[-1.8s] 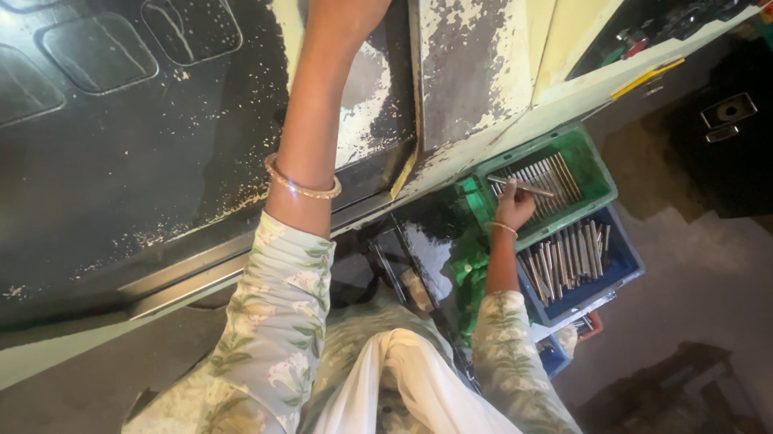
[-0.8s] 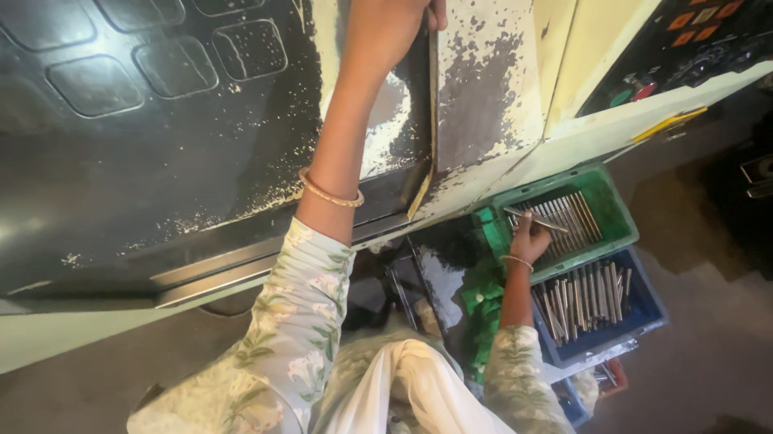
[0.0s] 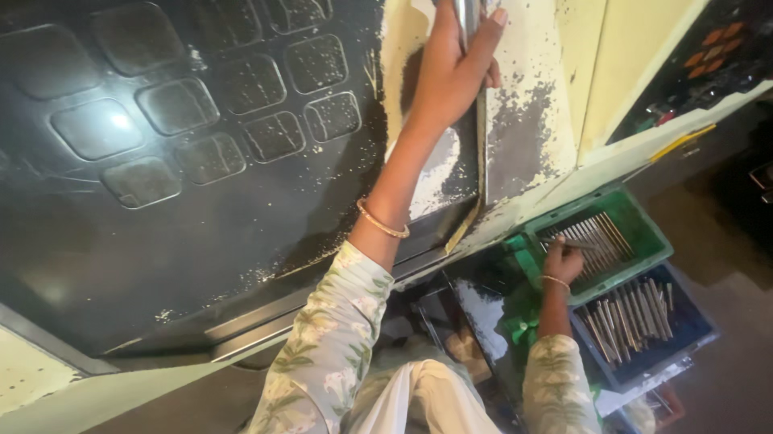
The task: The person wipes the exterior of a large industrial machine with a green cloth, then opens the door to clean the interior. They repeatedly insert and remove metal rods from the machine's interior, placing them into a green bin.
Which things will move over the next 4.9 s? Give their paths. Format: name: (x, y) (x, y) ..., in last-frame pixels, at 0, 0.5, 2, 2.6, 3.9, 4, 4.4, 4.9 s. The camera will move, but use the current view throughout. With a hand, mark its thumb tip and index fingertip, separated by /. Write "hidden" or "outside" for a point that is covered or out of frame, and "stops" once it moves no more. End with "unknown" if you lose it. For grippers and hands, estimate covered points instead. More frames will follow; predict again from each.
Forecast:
black sliding machine door with small windows: (254, 190) (257, 188) (260, 181) (248, 186) (204, 163) (203, 162) (202, 167) (199, 177)
left hand: (501, 21)/outside (509, 22)/outside (510, 20)/(490, 19) (478, 18)/outside (450, 5)/(448, 5) (450, 4)/(447, 5) (443, 5)/outside (434, 13)/outside

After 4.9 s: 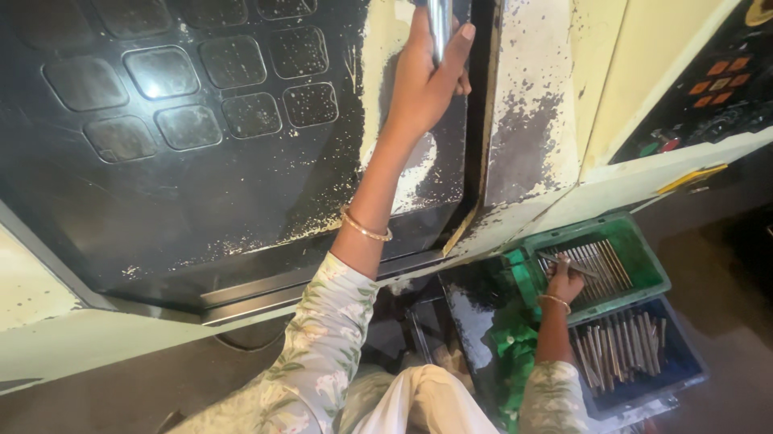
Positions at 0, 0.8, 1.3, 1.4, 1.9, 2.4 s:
left hand: (469, 29)/(458, 15) (473, 31)/(460, 17) (468, 34)/(456, 29) stops

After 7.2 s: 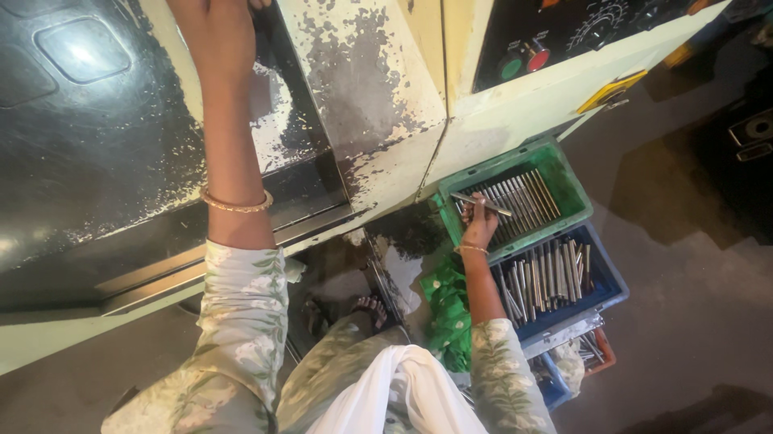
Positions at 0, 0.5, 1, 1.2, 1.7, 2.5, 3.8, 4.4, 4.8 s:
black sliding machine door with small windows: hidden hidden hidden (30, 113) (24, 121) (21, 140) (46, 137) (64, 133) (67, 132)
right hand: (482, 199)/(475, 195) (483, 197)/(476, 195) (486, 201)/(478, 198) (485, 200)/(478, 198) (489, 193)/(479, 192) (483, 174)/(476, 178) stops

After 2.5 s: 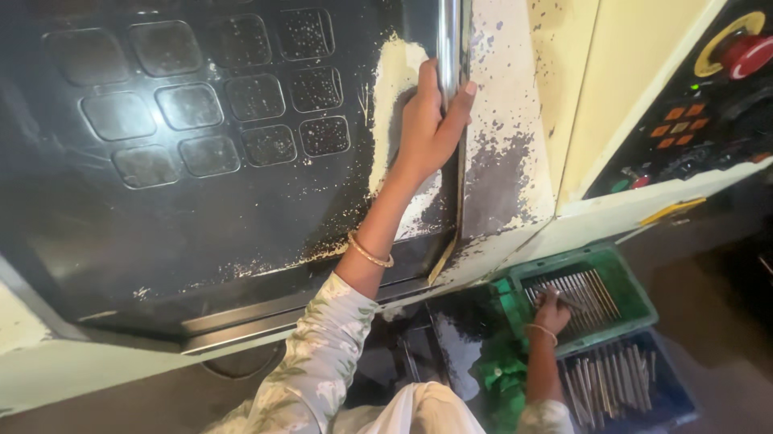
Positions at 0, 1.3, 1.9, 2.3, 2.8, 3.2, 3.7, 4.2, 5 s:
black sliding machine door with small windows: (245, 192) (250, 190) (258, 188) stops

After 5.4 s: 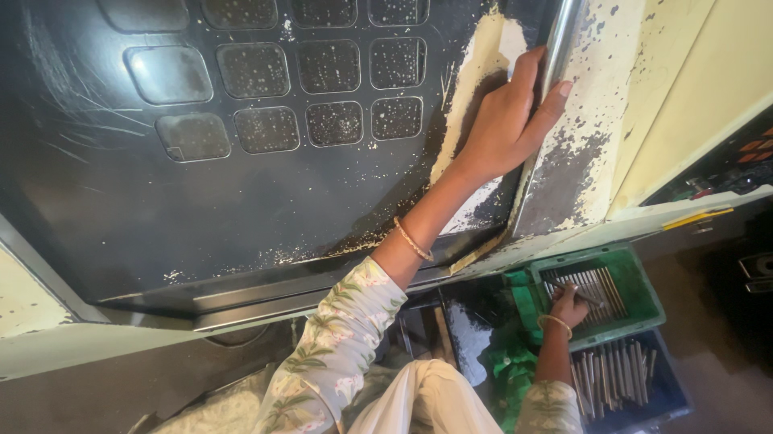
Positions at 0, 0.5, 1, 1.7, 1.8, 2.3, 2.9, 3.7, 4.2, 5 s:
left hand: (564, 89)/(548, 47) (562, 88)/(546, 49) (559, 87)/(545, 46) (555, 88)/(537, 49) (555, 86)/(538, 48) (560, 84)/(546, 44) (561, 85)/(548, 44) (555, 84)/(538, 46) (551, 85)/(536, 48) (548, 83)/(532, 45)

